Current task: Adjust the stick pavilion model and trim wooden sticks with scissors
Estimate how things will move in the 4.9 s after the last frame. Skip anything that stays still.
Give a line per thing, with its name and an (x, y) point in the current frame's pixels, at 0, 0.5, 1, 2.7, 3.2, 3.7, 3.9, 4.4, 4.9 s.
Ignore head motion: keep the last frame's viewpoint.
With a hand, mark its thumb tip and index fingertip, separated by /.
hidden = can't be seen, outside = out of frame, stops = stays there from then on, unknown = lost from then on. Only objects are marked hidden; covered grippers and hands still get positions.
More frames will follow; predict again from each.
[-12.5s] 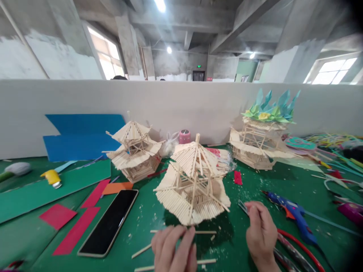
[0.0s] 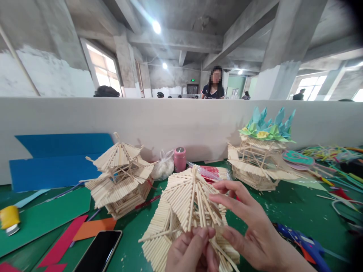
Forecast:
thin wooden stick: hidden (202, 215) (202, 216) hidden hidden outside outside outside outside
right hand: (223, 233)/(212, 201) (216, 245)/(204, 212) (218, 247)/(205, 213) (199, 241)/(198, 193) (194, 241)/(195, 190) (295, 249)/(291, 233) outside outside outside

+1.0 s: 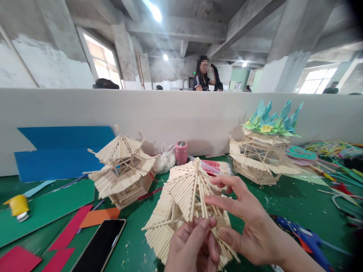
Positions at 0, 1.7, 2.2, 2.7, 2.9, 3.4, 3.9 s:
thin wooden stick: (204, 207) hidden hidden (251, 266) (256, 271) outside outside
right hand: (219, 237)/(207, 205) (200, 231)/(200, 185) (196, 230)/(197, 182) (294, 239)/(291, 224) outside outside outside

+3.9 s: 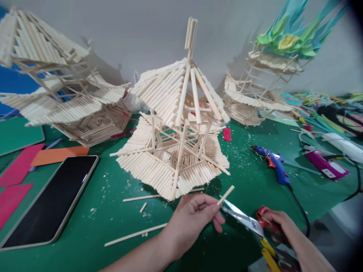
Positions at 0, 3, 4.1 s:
red and yellow handled scissors: (261, 233) hidden (247, 228)
thin wooden stick: (225, 197) (239, 209) (234, 195)
left hand: (224, 204)/(222, 210) (230, 218)/(228, 235) (225, 211)/(228, 227)

